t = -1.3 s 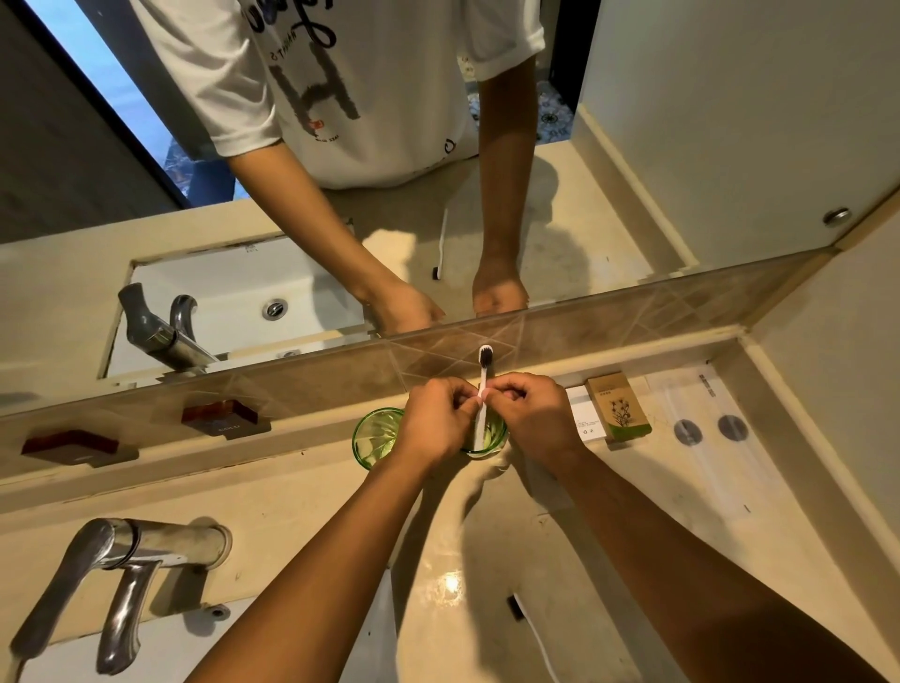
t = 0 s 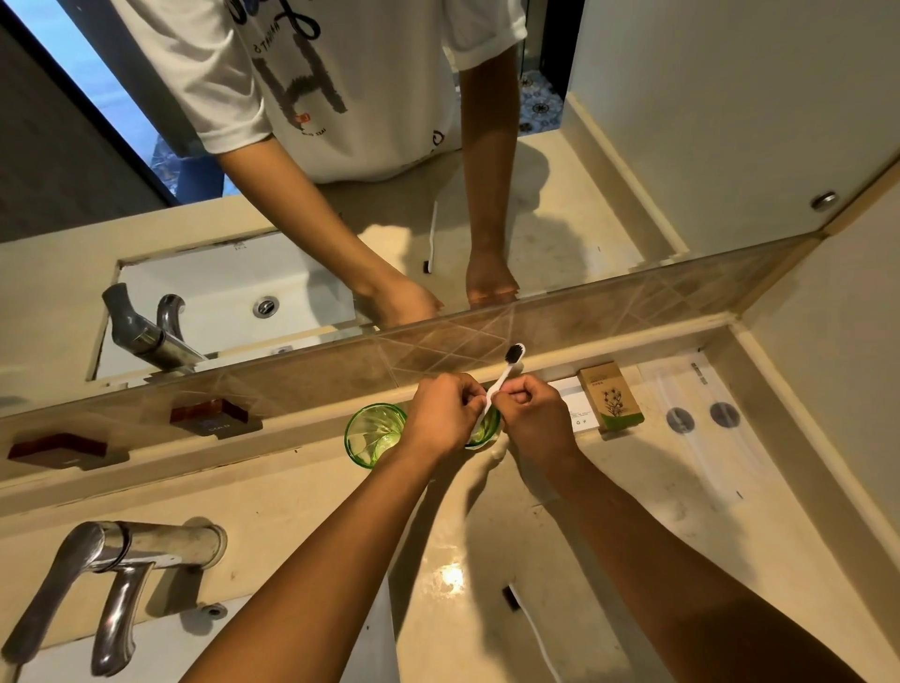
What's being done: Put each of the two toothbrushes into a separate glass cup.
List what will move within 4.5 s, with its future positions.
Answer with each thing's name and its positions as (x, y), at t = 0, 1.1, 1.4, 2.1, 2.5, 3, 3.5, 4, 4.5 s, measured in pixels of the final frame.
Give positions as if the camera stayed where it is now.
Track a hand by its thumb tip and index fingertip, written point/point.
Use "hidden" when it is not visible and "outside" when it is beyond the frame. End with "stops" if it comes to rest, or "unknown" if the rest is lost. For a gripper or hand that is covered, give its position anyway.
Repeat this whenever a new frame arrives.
white toothbrush with black bristles: (536, 634) (501, 619) (412, 482) (395, 402) (390, 418) (397, 416) stops
left hand: (479, 399)/(486, 403) (500, 631)/(513, 655) (404, 502)/(418, 493) (389, 410)/(397, 402) (386, 411)/(394, 404) (390, 411)/(398, 406) (379, 411)/(382, 404) (346, 426)/(354, 415) (348, 424)/(356, 416)
right hand: (495, 396)/(496, 395) (494, 591)/(505, 601) (415, 466)/(421, 471) (403, 392)/(408, 395) (399, 408)/(403, 413) (407, 406)/(408, 416) (405, 401)/(408, 405) (410, 401)/(407, 423) (410, 404)/(406, 427)

